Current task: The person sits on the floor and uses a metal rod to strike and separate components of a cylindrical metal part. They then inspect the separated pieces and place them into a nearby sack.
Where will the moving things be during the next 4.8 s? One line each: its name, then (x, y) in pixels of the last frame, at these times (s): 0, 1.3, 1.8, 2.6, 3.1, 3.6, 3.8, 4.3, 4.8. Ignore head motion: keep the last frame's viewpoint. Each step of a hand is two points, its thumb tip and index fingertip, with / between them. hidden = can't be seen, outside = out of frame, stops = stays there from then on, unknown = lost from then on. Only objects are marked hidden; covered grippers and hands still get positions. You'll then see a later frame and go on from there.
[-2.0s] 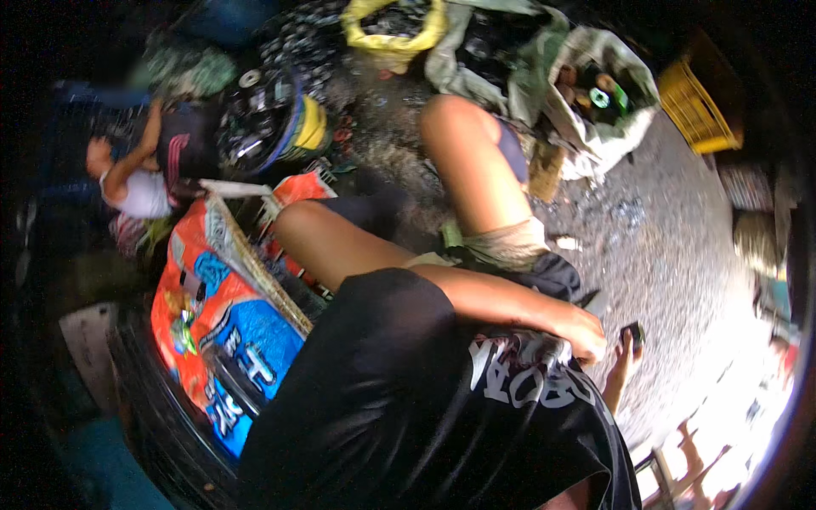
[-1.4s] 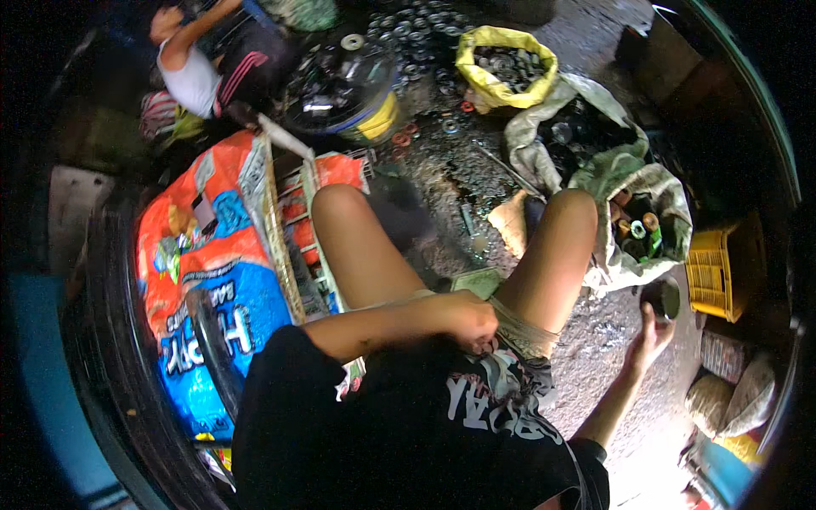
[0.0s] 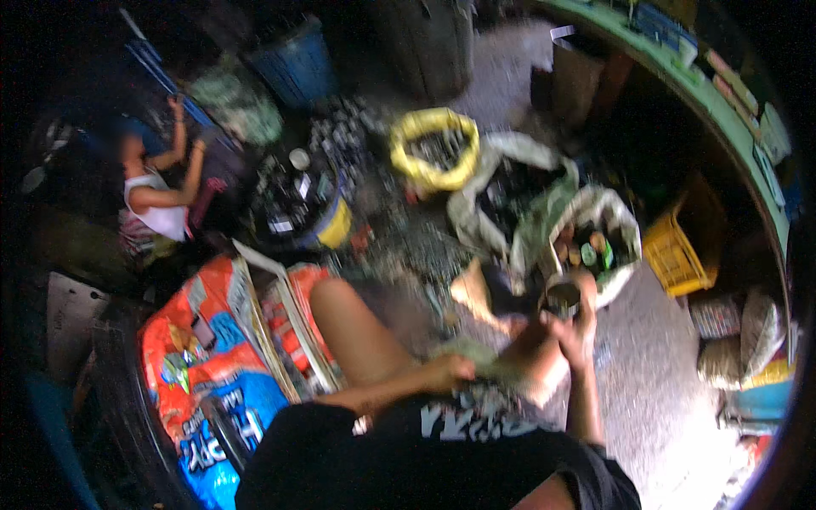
empty black filter shell: (561, 301) (565, 161) hidden hidden hidden hidden hidden hidden hidden
used black oil filter: hidden hidden hidden hidden (358, 139) (404, 219) stops
used black oil filter: hidden hidden hidden hidden hidden hidden (370, 146) (393, 187) (393, 187)
left hand: (464, 388)/(469, 383) (428, 279)/(433, 259) (416, 276)/(418, 254) (385, 239)/(386, 236) (369, 151)/(361, 141) (368, 147)/(363, 145) (370, 161)/(367, 150) (387, 165)/(385, 161) (384, 165)/(382, 160)
right hand: (545, 316)/(562, 289) (547, 175)/(577, 164) (555, 285)/(567, 276) (515, 273)/(518, 271) (515, 292)/(519, 284) (519, 291)/(520, 285) (517, 291)/(520, 286) (521, 296)/(523, 289) (521, 297)/(524, 293)

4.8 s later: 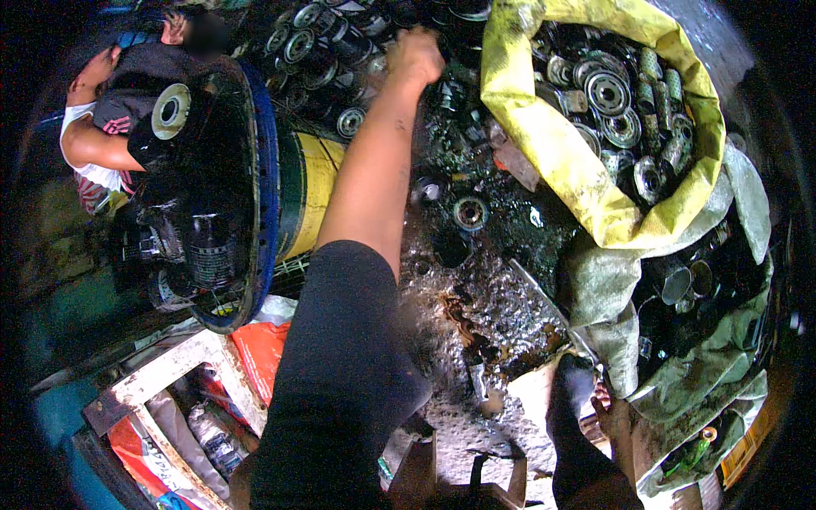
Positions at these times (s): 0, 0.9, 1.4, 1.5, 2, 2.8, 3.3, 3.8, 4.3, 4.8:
used black oil filter: hidden outside (449, 93) (486, 168) stops
left hand: (436, 56)/(433, 44) outside (473, 38)/(453, 57) (467, 35)/(452, 69) (464, 72)/(461, 45) (370, 39)/(337, 21) outside/(321, 10) (399, 41)/(373, 58) (407, 281)/(406, 267) (396, 295)/(378, 284)
right hand: (587, 398)/(595, 385) (586, 396)/(595, 384) (588, 396)/(595, 388) (589, 398)/(597, 388) (589, 403)/(595, 388) (589, 389)/(588, 383) (588, 393)/(590, 385) (587, 392)/(591, 386) (592, 366)/(597, 354) (599, 349)/(609, 338)

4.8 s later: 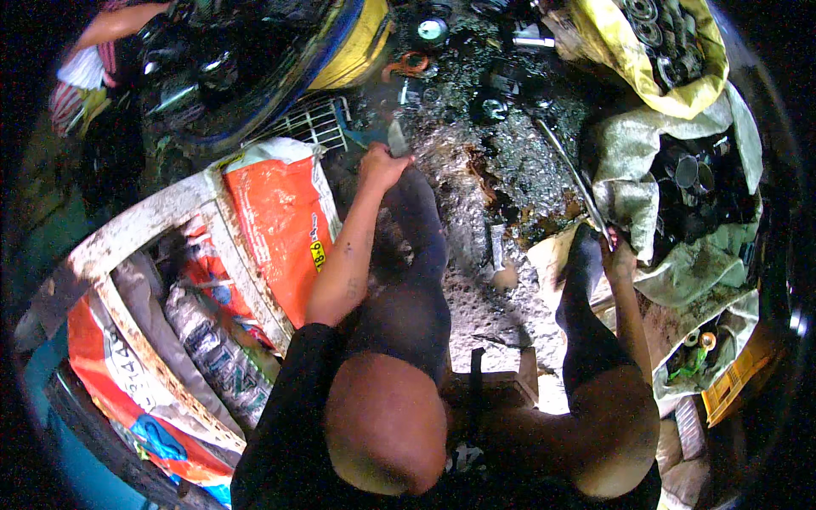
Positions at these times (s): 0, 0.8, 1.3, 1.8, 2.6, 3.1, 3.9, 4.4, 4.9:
long metal rod: (575, 181) (569, 173) (568, 176) (573, 176) (572, 173) (578, 174) (626, 171) (519, 215) (509, 209)
knife: (396, 140) hidden hidden hidden hidden (417, 152) (434, 161) (438, 162) (440, 158)
small black oil filter: (482, 90) (482, 90) (487, 144) (452, 155) (446, 160) (442, 166) stops
left hand: (409, 157)/(388, 148) (485, 121)/(463, 104) (483, 161)/(489, 123) (455, 164)/(461, 134) (455, 163)/(450, 152) (406, 173)/(395, 162) (417, 175)/(415, 159) stops
right hand: (603, 241)/(612, 231) (595, 232)/(606, 223) (594, 236)/(605, 226) (598, 235)/(609, 227) (601, 233)/(610, 229) (602, 231)/(607, 233) (580, 257)/(578, 272) (468, 273)/(466, 293) (467, 268)/(466, 291)

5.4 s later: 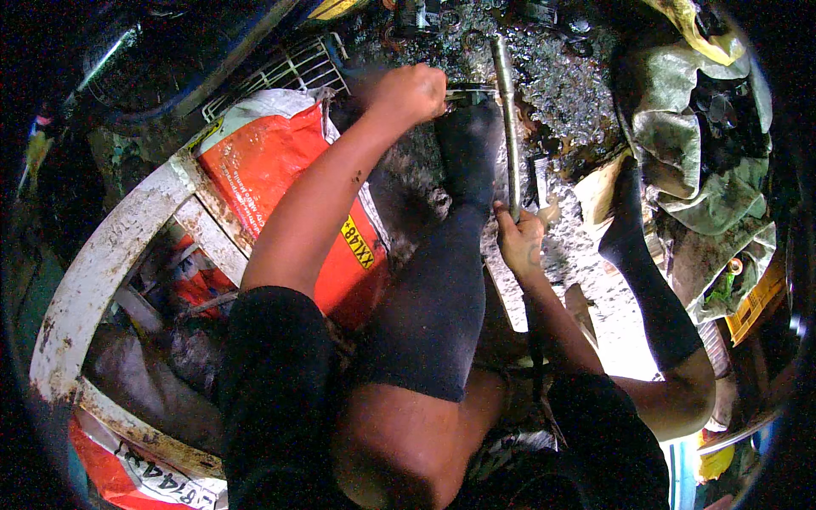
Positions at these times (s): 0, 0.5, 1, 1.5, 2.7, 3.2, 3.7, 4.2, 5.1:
long metal rod: (510, 127) (707, 252) (679, 158) (601, 128) (704, 368) (746, 283) (620, 197) (622, 163) (663, 184)
knife: (462, 89) (466, 87) (467, 88) (462, 81) (467, 87) (464, 88) (459, 52) (455, 87) (463, 89)
left hand: (442, 104)/(432, 93) (439, 98)/(432, 90) (439, 102)/(432, 93) (446, 96)/(431, 83) (440, 105)/(435, 93) (435, 101)/(431, 91) (435, 80)/(423, 71) (430, 104)/(423, 87) (429, 105)/(425, 97)
right hand: (497, 204)/(503, 228) (551, 203)/(534, 217) (551, 200)/(548, 226) (535, 198)/(540, 224) (592, 221)/(580, 236) (663, 218)/(645, 236) (557, 234)/(556, 251) (563, 215)/(564, 232) (605, 215)/(597, 237)

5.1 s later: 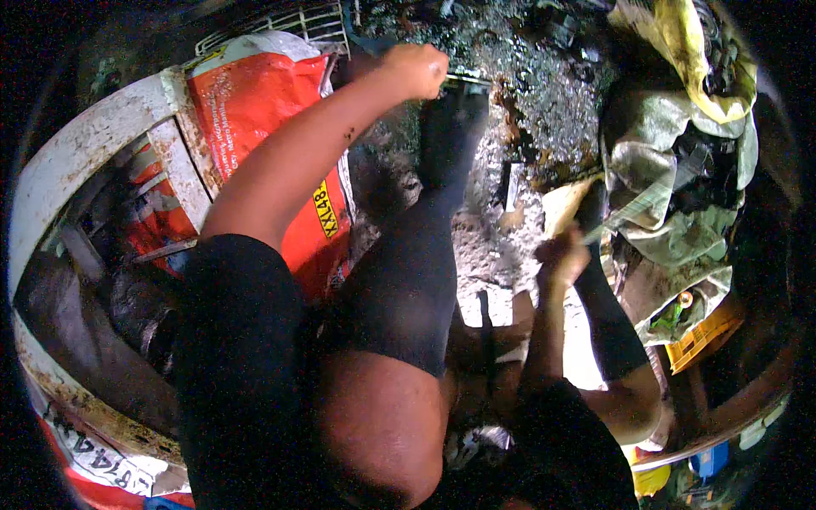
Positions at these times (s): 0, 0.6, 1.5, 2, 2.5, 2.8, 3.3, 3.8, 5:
long metal rod: (634, 208) (558, 139) (592, 153) (576, 154) (562, 145) (545, 131) (701, 303) (730, 246) (595, 153)
knife: (463, 79) (486, 64) (460, 37) (455, 85) (459, 87) (457, 80) (456, 75) (459, 77) (469, 86)
left hand: (425, 86)/(423, 78) (449, 73)/(437, 64) (447, 78)/(440, 56) (433, 100)/(430, 81) (429, 99)/(428, 84) (430, 98)/(431, 86) (428, 94)/(423, 88) (424, 90)/(422, 85) (429, 100)/(425, 94)
right hand: (572, 225)/(561, 244) (510, 195)/(509, 202) (541, 199)/(538, 218) (528, 204)/(528, 225) (517, 206)/(516, 227) (507, 201)/(509, 221) (556, 192)/(543, 194) (627, 178)/(604, 207) (539, 193)/(539, 217)

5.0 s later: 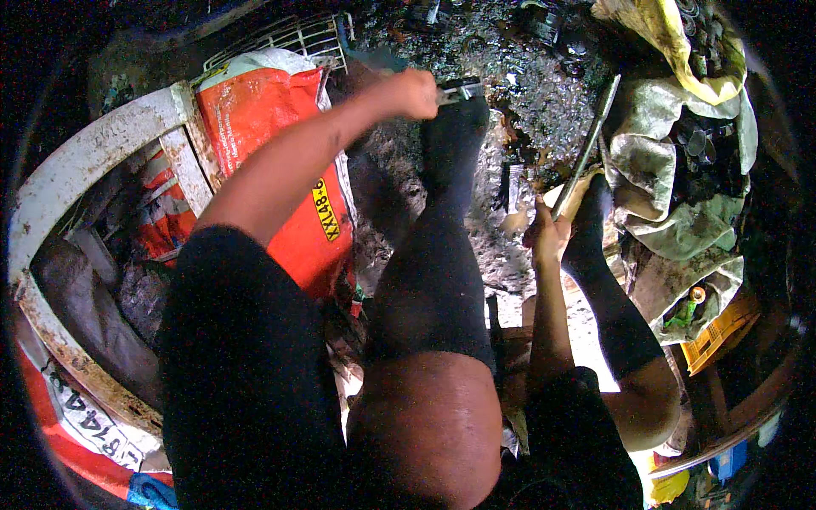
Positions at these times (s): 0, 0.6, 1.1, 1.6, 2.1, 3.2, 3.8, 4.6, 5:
long metal rod: (587, 147) (591, 148) (593, 144) (584, 149) (556, 136) (676, 172) (596, 140) (532, 120) (542, 120)
knife: (454, 94) (463, 45) (453, 70) (444, 93) (450, 92) (445, 90) (431, 20) (441, 90) (446, 93)
left hand: (417, 112)/(413, 107) (460, 77)/(426, 73) (442, 96)/(435, 74) (424, 111)/(418, 97) (422, 111)/(418, 96) (423, 109)/(414, 104) (427, 74)/(414, 78) (419, 110)/(409, 99) (422, 111)/(413, 102)
right hand: (534, 194)/(536, 217) (537, 197)/(535, 219) (543, 196)/(543, 222) (535, 198)/(535, 222) (514, 199)/(512, 219) (581, 173)/(574, 201) (534, 179)/(532, 199) (495, 190)/(498, 209) (504, 189)/(508, 210)

